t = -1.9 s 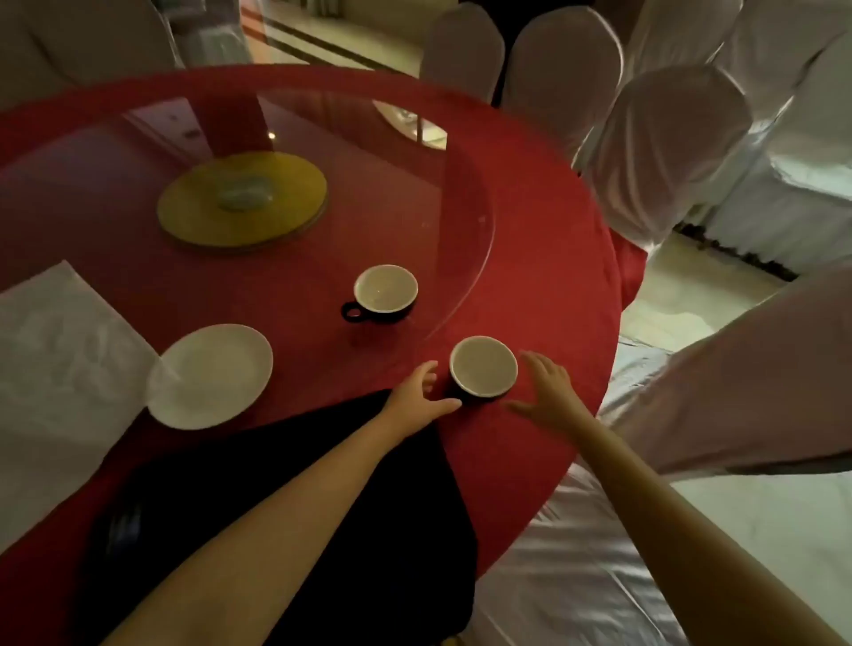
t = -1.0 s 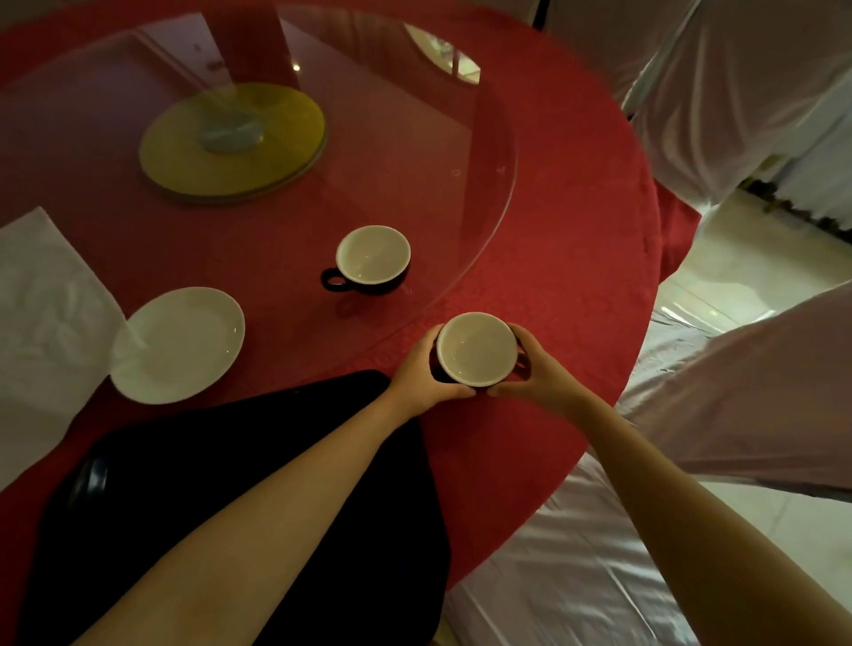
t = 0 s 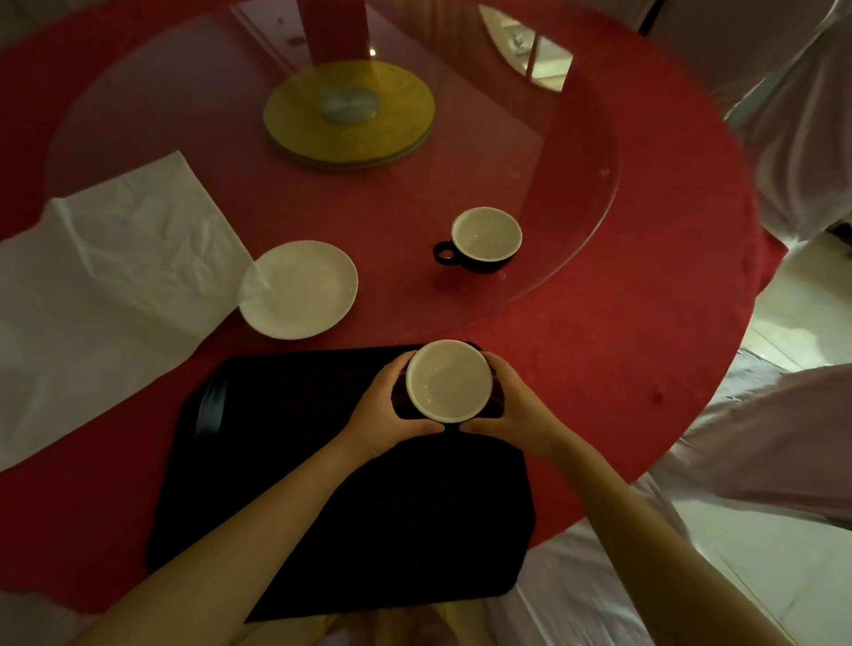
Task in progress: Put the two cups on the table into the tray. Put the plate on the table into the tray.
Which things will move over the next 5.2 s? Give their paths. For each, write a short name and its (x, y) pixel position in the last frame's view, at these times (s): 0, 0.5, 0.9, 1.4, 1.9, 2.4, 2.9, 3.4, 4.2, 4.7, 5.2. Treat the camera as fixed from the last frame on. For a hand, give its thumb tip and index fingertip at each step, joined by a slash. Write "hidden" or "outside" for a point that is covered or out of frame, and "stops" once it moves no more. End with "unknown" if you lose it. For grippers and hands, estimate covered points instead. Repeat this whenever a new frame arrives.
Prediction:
black cup with white interior: (486, 238) (486, 238) (486, 238) (486, 238) (489, 240) (494, 242) (465, 347) (443, 505) (444, 506) (427, 508) (427, 508)
left hand: (447, 426)/(424, 350) (449, 434)/(419, 362) (412, 354)/(378, 307) (467, 272)/(431, 213) (472, 274)/(469, 225) (479, 281)/(472, 223) (458, 398)/(440, 307) (440, 559)/(416, 459) (431, 548)/(402, 457) (363, 468)/(357, 413) (284, 324)/(247, 290)
right hand: (457, 426)/(469, 353) (455, 433)/(460, 354) (479, 367)/(500, 314) (487, 280)/(529, 234) (488, 276)/(511, 230) (494, 285)/(516, 228) (468, 402)/(484, 317) (444, 564)/(466, 461) (477, 548)/(471, 441) (424, 416)/(411, 349) (341, 308)/(353, 268)

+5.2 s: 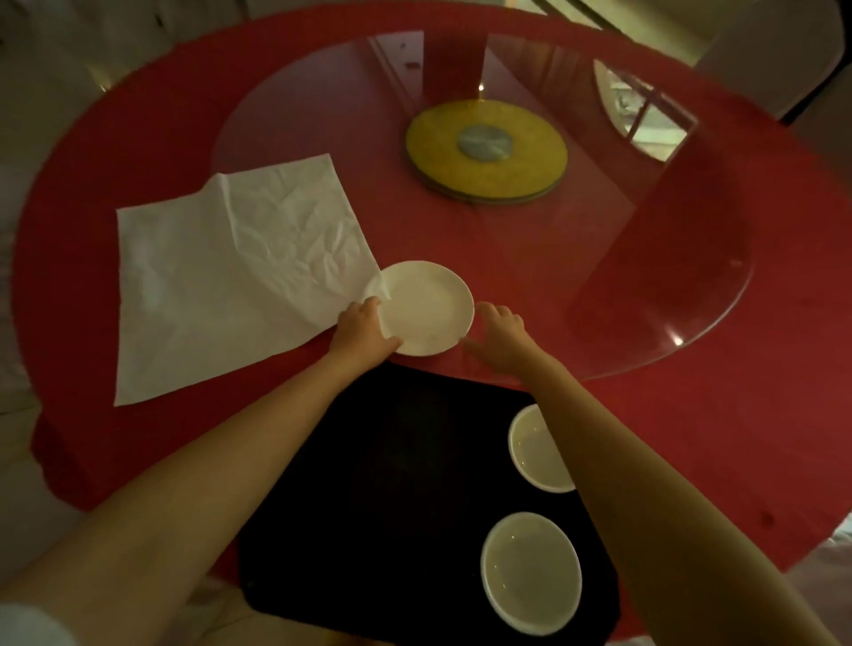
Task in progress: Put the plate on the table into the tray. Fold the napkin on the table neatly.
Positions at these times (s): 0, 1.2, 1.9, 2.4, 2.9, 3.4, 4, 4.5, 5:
small white plate: (419, 308) (422, 338) (387, 440) (385, 444) (375, 446) stops
white cloth napkin: (237, 273) (237, 273) (237, 273) (237, 273) (237, 273) (237, 273) (237, 273) (257, 269) (259, 285)
left hand: (402, 339)/(375, 297) (385, 356)/(368, 313) (337, 452)/(326, 400) (335, 458)/(325, 417) (298, 431)/(301, 393) (199, 427)/(189, 390) (177, 386)/(181, 343) (148, 393)/(161, 374) (125, 356)/(125, 361)
right hand: (461, 338)/(477, 301) (464, 358)/(479, 311) (429, 461)/(441, 418) (431, 468)/(446, 418) (392, 465)/(416, 406) (317, 414)/(336, 363) (304, 343)/(301, 308) (321, 321)/(316, 318) (310, 324)/(318, 323)

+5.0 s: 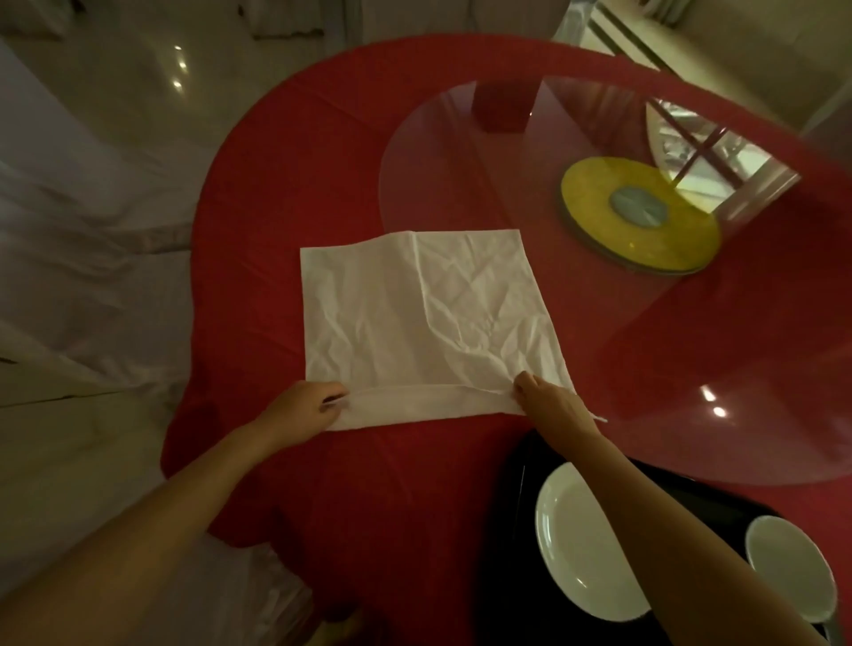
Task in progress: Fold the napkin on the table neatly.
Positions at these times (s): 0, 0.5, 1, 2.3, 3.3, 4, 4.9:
white cloth napkin: (429, 330) (442, 320) (429, 308) (418, 290) (561, 347) (623, 375) (623, 375)
left hand: (338, 405)/(348, 414) (344, 312)/(347, 327) (294, 292)/(296, 293) (298, 253)/(292, 246) (472, 248)/(466, 263) (606, 341)/(610, 319) (555, 332)/(541, 301)
right hand: (517, 392)/(522, 391) (560, 407)/(556, 396) (553, 303)/(552, 308) (509, 226)/(516, 226) (691, 336)/(687, 335) (642, 346)/(647, 324) (702, 371)/(723, 356)

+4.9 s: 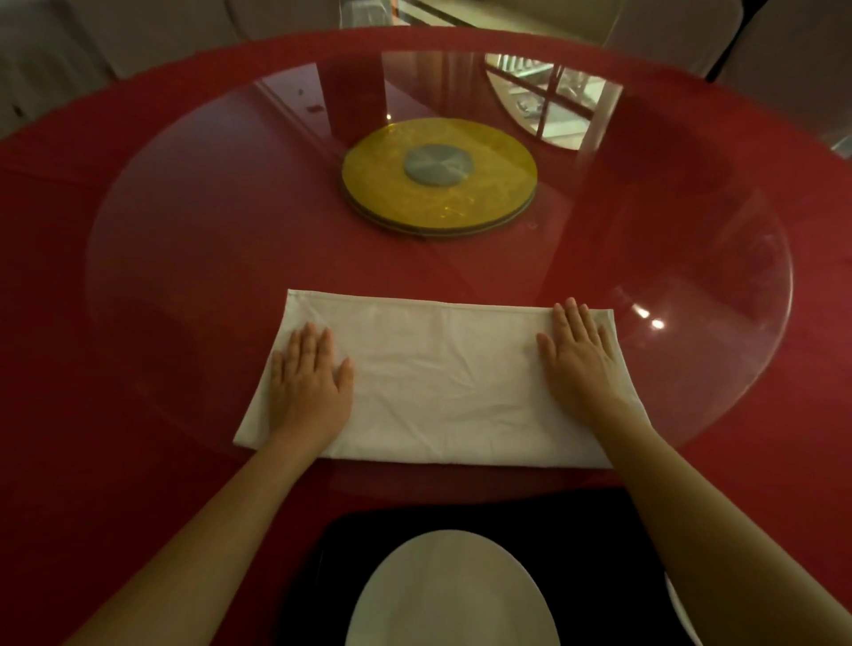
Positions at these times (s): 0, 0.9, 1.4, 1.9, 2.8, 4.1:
white cloth napkin: (446, 381) (446, 381) (436, 374) (418, 375) (354, 362) (348, 370)
left hand: (346, 358)/(321, 323) (332, 382)/(308, 342) (483, 426)/(491, 379) (502, 337)/(513, 353) (324, 285)/(328, 284) (331, 353)/(333, 319)
right hand: (543, 332)/(564, 302) (559, 382)/(589, 346) (624, 406)/(660, 402) (580, 373)/(579, 377) (295, 405)/(293, 408) (333, 375)/(350, 334)

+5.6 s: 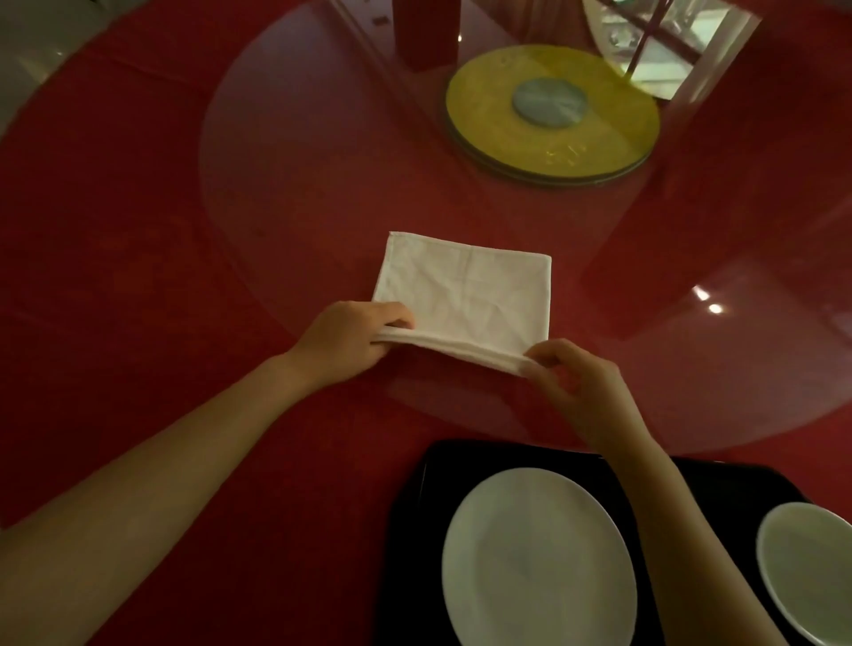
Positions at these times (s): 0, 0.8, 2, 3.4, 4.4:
white cloth napkin: (463, 301) (448, 287) (451, 294) (451, 289) (461, 266)
left hand: (387, 334)/(406, 323) (370, 240)/(360, 272) (385, 244)/(371, 233) (368, 266)/(367, 215) (372, 244)/(366, 222)
right hand: (521, 367)/(523, 360) (542, 249)/(533, 269) (532, 254)/(541, 262) (516, 264)/(538, 244) (551, 262)/(550, 266)

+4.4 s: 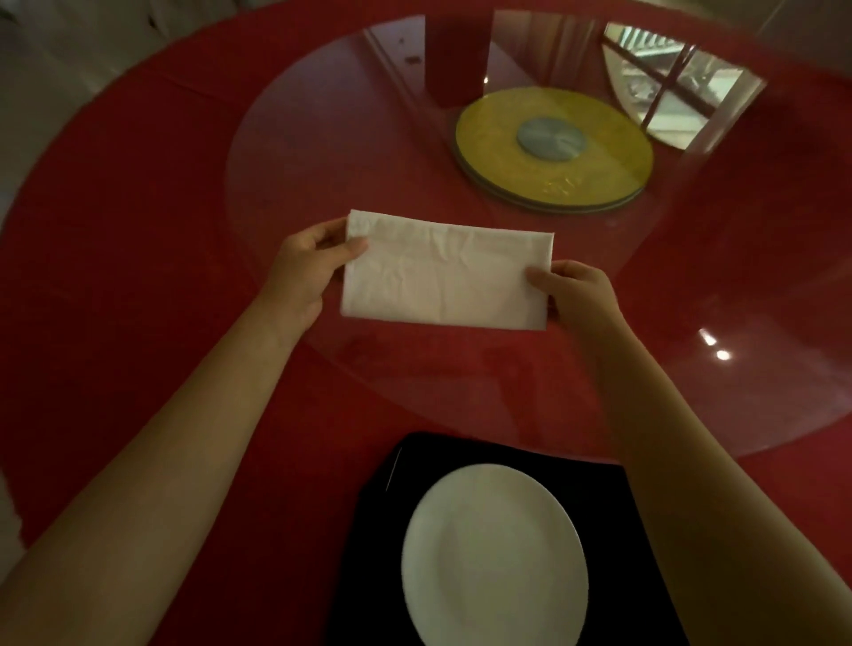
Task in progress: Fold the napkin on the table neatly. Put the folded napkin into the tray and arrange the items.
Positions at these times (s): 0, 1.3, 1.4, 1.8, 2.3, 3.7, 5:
white cloth napkin: (447, 272) outside outside outside outside outside outside
left hand: (366, 243)/(363, 223) outside outside outside outside (449, 639)/(430, 540) (392, 633)/(411, 645)
right hand: (526, 272)/(525, 276) outside outside outside outside outside/(573, 566) outside

